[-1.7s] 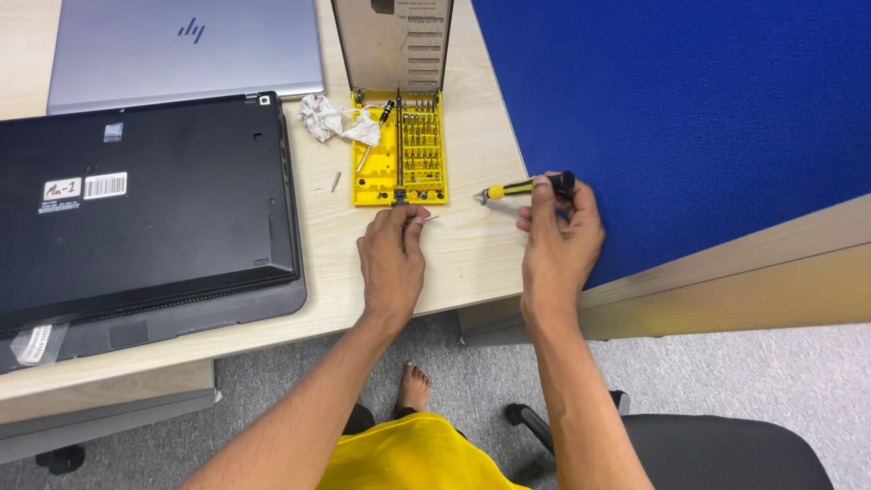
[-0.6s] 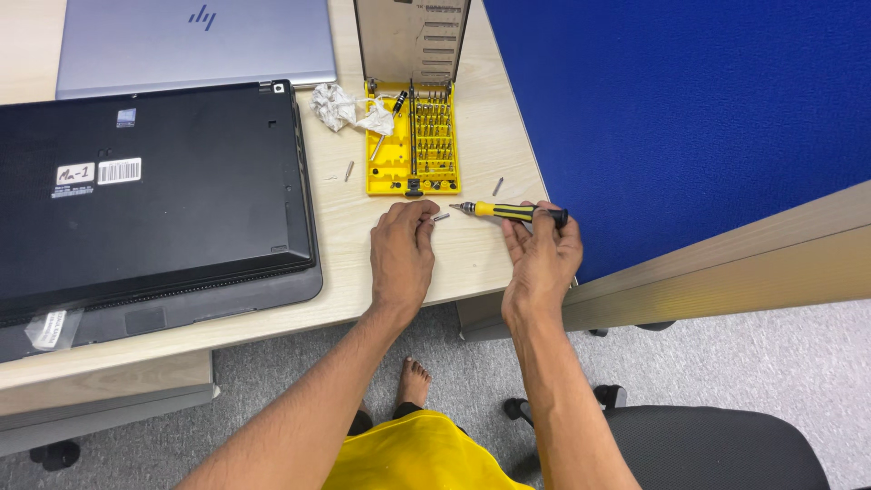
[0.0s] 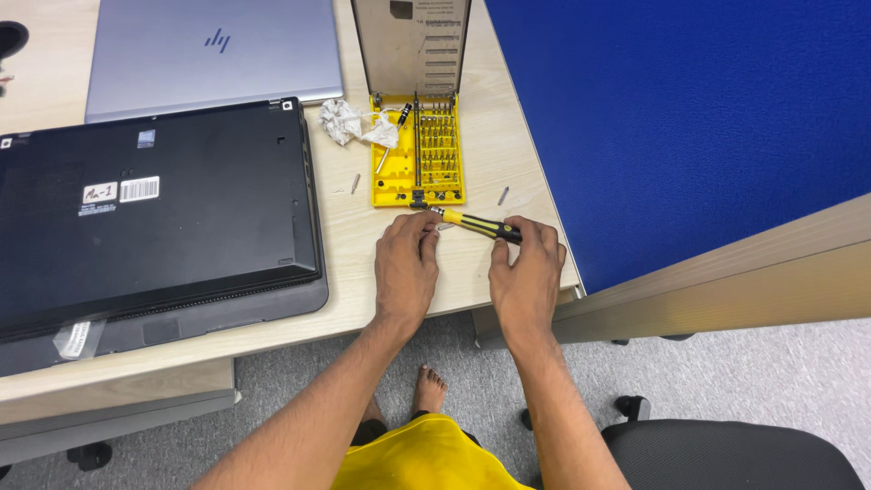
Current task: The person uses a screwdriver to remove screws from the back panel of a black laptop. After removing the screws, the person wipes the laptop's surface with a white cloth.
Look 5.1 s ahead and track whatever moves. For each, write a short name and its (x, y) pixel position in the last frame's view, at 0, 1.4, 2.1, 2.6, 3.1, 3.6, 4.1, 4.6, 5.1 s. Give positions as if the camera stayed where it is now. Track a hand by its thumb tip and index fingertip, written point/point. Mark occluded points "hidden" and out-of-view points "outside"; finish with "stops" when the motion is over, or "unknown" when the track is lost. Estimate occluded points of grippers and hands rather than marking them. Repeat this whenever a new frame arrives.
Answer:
yellow and black screwdriver: (476, 225) (498, 223) stops
crumpled white cloth: (355, 125) (352, 134) (248, 158) (244, 133) (252, 122) (267, 125) (247, 135) (108, 216) (48, 205)
left hand: (431, 235)/(435, 219) (308, 166)/(306, 146) (218, 185)/(235, 176) (141, 200)/(141, 182) (146, 189)/(151, 181) (149, 192)/(154, 184) (154, 194)/(156, 183) (8, 192)/(2, 167) (42, 204)/(47, 181)
right hand: (501, 244)/(511, 224) (363, 122)/(358, 115) (253, 164)/(245, 132) (236, 163)/(242, 125) (237, 147)/(250, 111) (250, 148)/(263, 111) (234, 164)/(244, 125) (116, 244)/(107, 225) (51, 232)/(51, 218)

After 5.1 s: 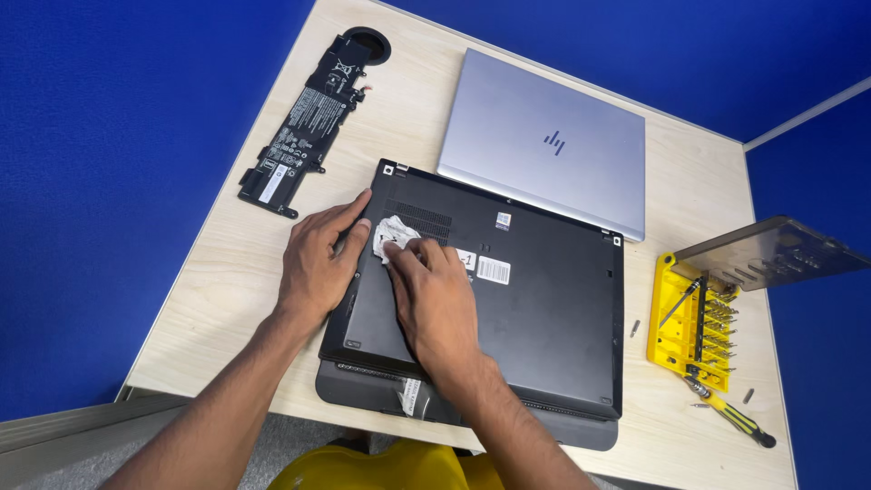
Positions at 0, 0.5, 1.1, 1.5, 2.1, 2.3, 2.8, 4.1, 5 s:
crumpled white cloth: (395, 238) (385, 235) (391, 186) (382, 177) (360, 217) (352, 230) (348, 238) (366, 336) (503, 315)
left hand: (369, 223)/(369, 195) (368, 222)/(367, 192) (360, 220)/(364, 194) (356, 223)/(365, 197) (344, 181)/(360, 193) (371, 195)/(369, 188) (371, 196)/(369, 191) stops
right hand: (394, 270)/(391, 251) (393, 258)/(389, 242) (395, 210)/(392, 193) (388, 199)/(382, 180) (354, 284)/(332, 258) (381, 261)/(349, 233) (373, 292)/(343, 256) (391, 371)/(359, 347) (502, 334)/(501, 322)

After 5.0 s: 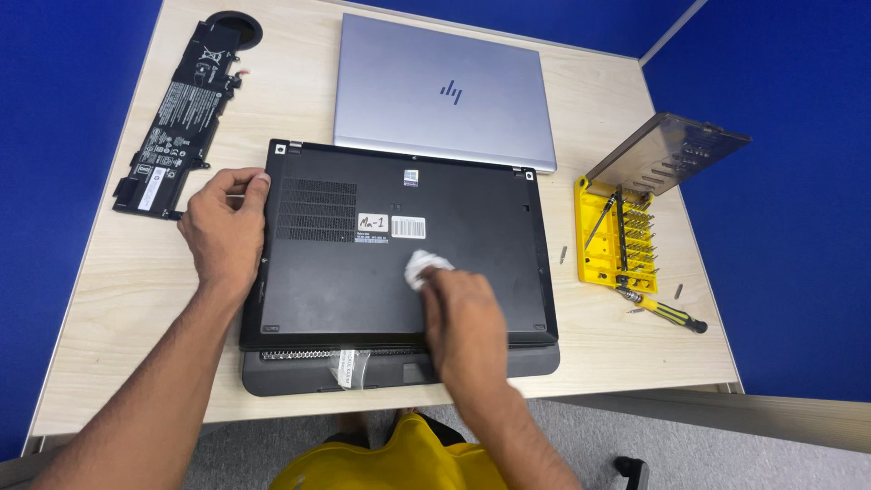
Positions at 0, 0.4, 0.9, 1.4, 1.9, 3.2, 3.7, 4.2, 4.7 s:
crumpled white cloth: (427, 269) (417, 216) (348, 159) (296, 167) (430, 190) (467, 212) (506, 211) (508, 208) (510, 201)
left hand: (262, 178)/(263, 179) (286, 200)/(255, 164) (273, 200)/(258, 170) (275, 200)/(263, 165) (267, 199)/(256, 170) (427, 223)/(421, 209) (468, 236)/(479, 209) (472, 234)/(472, 205) (466, 229)/(470, 197)
right hand: (428, 289)/(427, 277) (420, 243)/(424, 211) (330, 194)/(351, 154) (291, 207)/(296, 159) (444, 203)/(445, 188) (480, 231)/(475, 220) (512, 229)/(509, 218) (516, 228)/(513, 214) (516, 219)/(511, 204)

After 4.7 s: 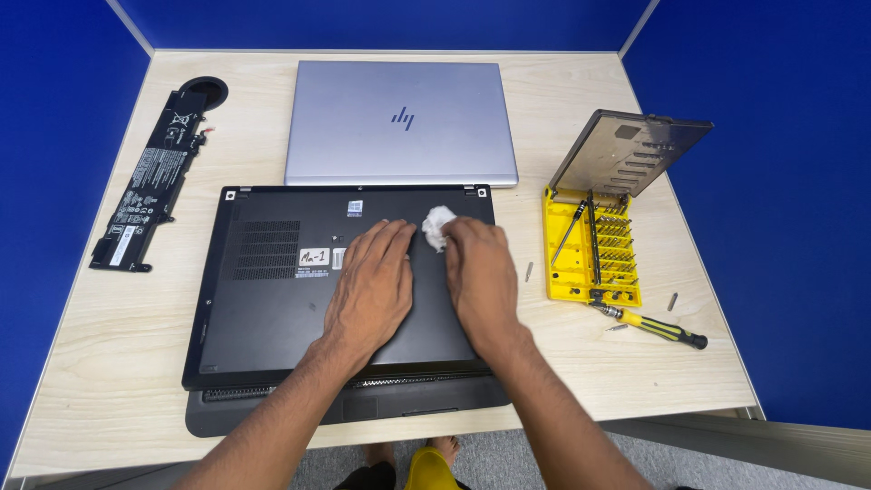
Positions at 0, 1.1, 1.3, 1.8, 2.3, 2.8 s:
crumpled white cloth: (440, 227) (425, 254) (413, 332) (391, 326) (323, 322) (397, 278)
left hand: (403, 261)/(407, 228) (393, 242)/(393, 224) (390, 245)/(388, 229) (349, 239)/(354, 224) (256, 307)/(229, 266) (255, 312)/(234, 273)
right hand: (447, 245)/(444, 230) (435, 273)/(430, 258) (422, 348)/(424, 335) (387, 351)/(382, 328) (295, 367)/(324, 310) (348, 308)/(392, 260)

